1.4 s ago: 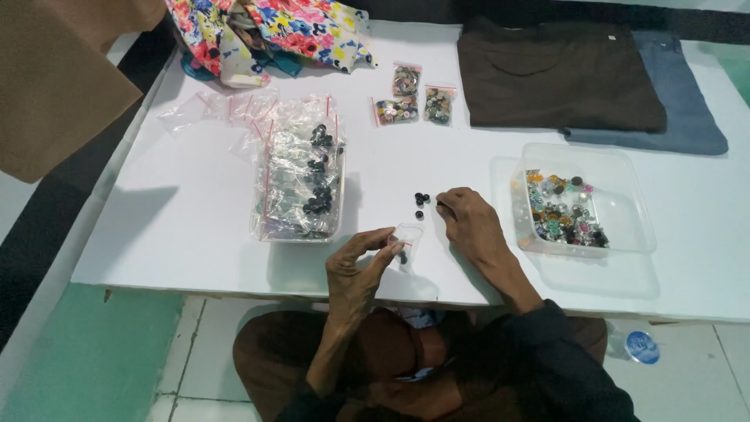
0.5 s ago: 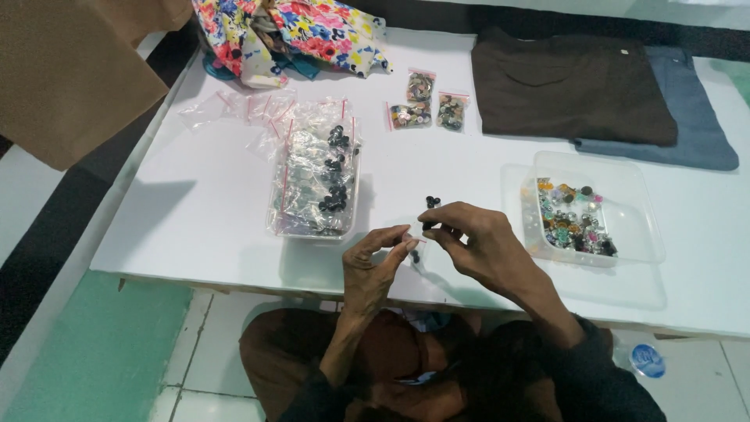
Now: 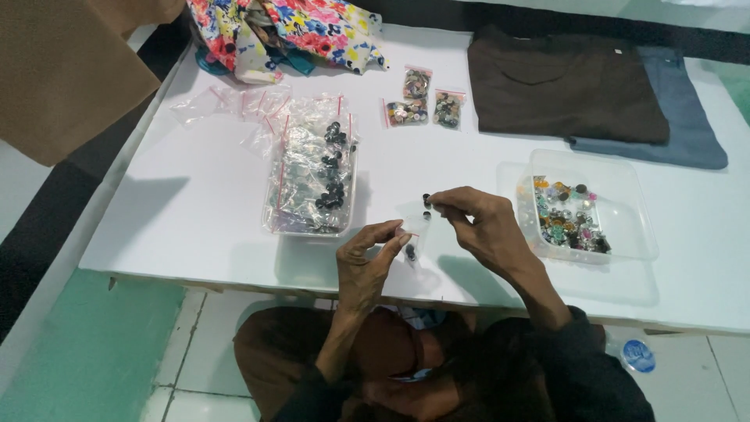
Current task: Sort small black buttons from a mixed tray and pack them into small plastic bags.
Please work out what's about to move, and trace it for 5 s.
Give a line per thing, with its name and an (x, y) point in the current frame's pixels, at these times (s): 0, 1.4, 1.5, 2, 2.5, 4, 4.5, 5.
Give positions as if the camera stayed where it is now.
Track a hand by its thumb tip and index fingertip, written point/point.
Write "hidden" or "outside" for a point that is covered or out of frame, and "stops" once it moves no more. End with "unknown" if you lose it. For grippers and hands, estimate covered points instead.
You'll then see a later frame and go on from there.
left hand: (411, 237)/(401, 220) (411, 236)/(402, 220) (409, 235)/(402, 220) (404, 235)/(395, 219) (409, 237)/(401, 220) (431, 238)/(416, 229) (417, 228)/(414, 223) (420, 226)/(420, 224)
right hand: (442, 207)/(430, 198) (422, 222)/(413, 206) (427, 216)/(416, 202) (431, 220)/(427, 212) (422, 219)/(413, 208) (433, 235)/(429, 229) (422, 225)/(418, 221) (418, 238)/(415, 219)

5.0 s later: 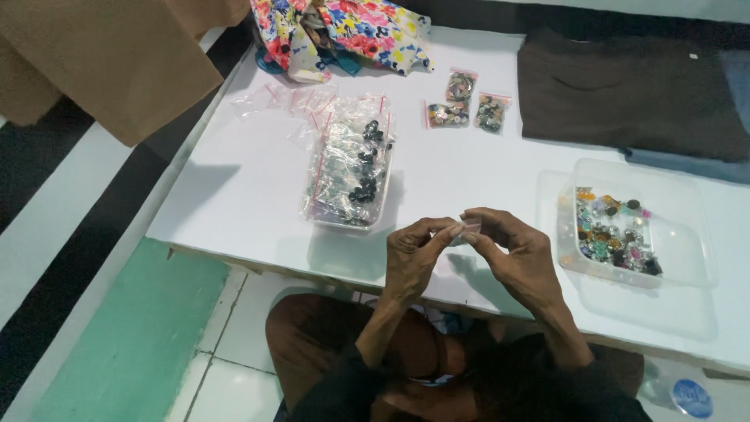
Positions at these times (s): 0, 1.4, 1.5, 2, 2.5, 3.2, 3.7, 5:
small clear zip bag: (464, 232) (426, 189) (412, 162) (389, 124) (390, 124) (403, 127) stops
left hand: (470, 224)/(469, 222) (405, 168)/(404, 166) (388, 145)/(386, 147) (366, 125)/(360, 127) (366, 124)/(353, 112) (355, 115)/(347, 101) (494, 161)/(494, 154) (600, 226)/(612, 216)
right hand: (467, 236)/(465, 216) (453, 195)/(449, 177) (440, 159)/(439, 142) (407, 119)/(413, 104) (415, 116)/(416, 108) (437, 120)/(442, 106) (506, 156)/(501, 147) (655, 236)/(649, 222)

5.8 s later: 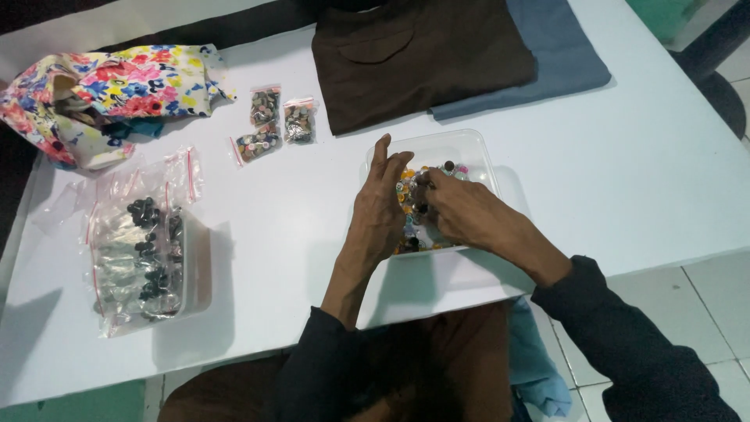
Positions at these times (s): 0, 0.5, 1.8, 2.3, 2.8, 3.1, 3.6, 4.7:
left hand: (396, 192)/(412, 154) (397, 201)/(411, 160) (458, 218)/(483, 172) (485, 223)/(493, 207) (493, 227)/(499, 213) (490, 232)/(497, 228) (504, 224)/(520, 214) (507, 193)/(512, 186)
right hand: (444, 215)/(431, 205) (449, 209)/(435, 202) (511, 201)/(494, 193) (548, 216)/(526, 203) (534, 209)/(525, 204) (529, 206)/(522, 199) (536, 195)/(525, 189) (529, 188)/(513, 178)

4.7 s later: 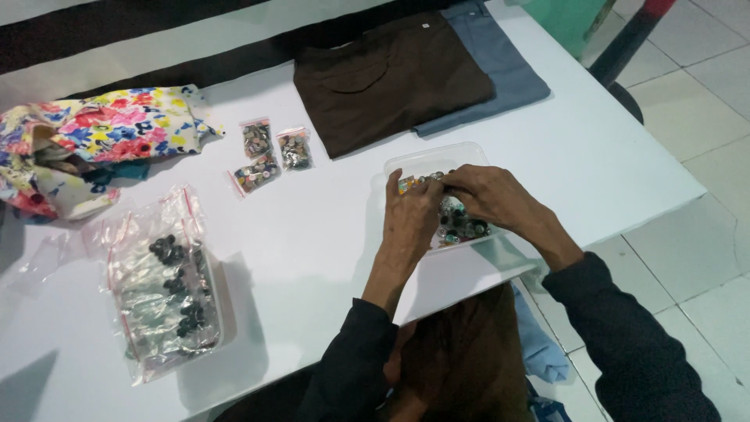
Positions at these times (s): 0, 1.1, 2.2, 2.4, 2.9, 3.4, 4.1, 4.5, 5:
small black button: hidden hidden (326, 239) (325, 237) (330, 232) (335, 226) stops
left hand: (435, 197)/(438, 190) (319, 252)/(316, 244) (321, 252)/(318, 238) (324, 253)/(313, 235) (362, 246)/(361, 235) (431, 211)/(437, 205) (434, 200)/(442, 186) (423, 196)/(438, 162) (423, 195)/(443, 163)
right hand: (450, 189)/(437, 183) (327, 242)/(319, 241) (328, 245)/(324, 234) (330, 243)/(325, 232) (406, 230)/(400, 228) (455, 194)/(451, 197) (453, 182)/(452, 182) (472, 207)/(463, 201) (478, 181)/(468, 182)

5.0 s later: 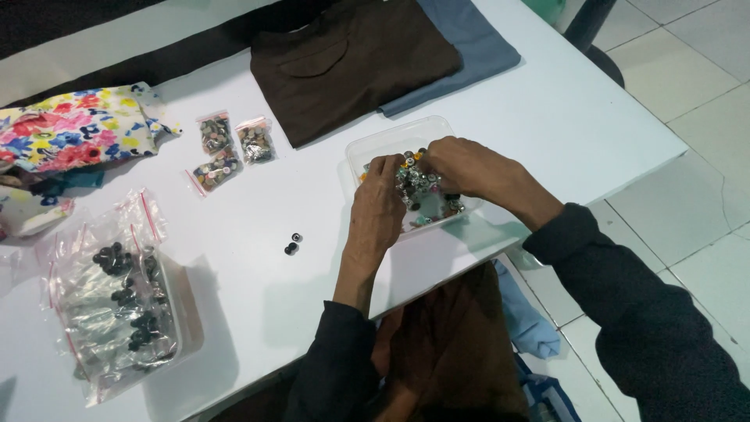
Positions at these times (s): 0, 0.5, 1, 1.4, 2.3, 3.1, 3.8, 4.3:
left hand: (388, 195)/(405, 160) (389, 197)/(404, 160) (387, 198)/(401, 163) (389, 200)/(401, 163) (402, 179)/(403, 164) (389, 176)/(393, 161) (390, 176)/(392, 163) (386, 173)/(386, 160)
right hand: (444, 175)/(435, 177) (437, 185)/(431, 182) (444, 204)/(441, 199) (443, 180)/(438, 179) (410, 170)/(396, 174) (416, 170)/(415, 174) (409, 170)/(405, 172) (412, 161)/(401, 156)

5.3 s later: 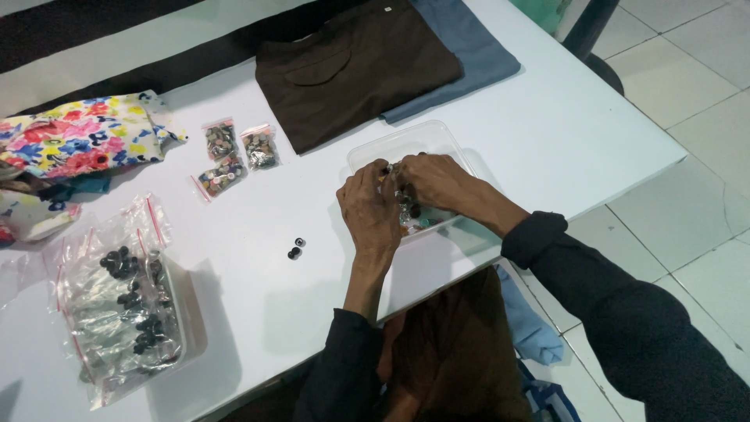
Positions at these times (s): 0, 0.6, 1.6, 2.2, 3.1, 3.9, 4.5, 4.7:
small black button: (386, 171) (381, 164) (278, 276) (279, 271) hidden (286, 267) stops
small black button: hidden (395, 155) (293, 260) (296, 261) stops
left hand: (390, 177)/(386, 165) (387, 170)/(382, 159) (286, 279)/(277, 274) (286, 276)/(276, 266) (297, 278)/(286, 263) (365, 198)/(385, 179) stops
right hand: (410, 182)/(406, 181) (395, 155)/(392, 145) (296, 262)/(290, 257) (296, 267)/(291, 246) (313, 292)/(300, 271) (424, 173)/(409, 169) (409, 164)/(393, 160) (429, 181)/(414, 180)

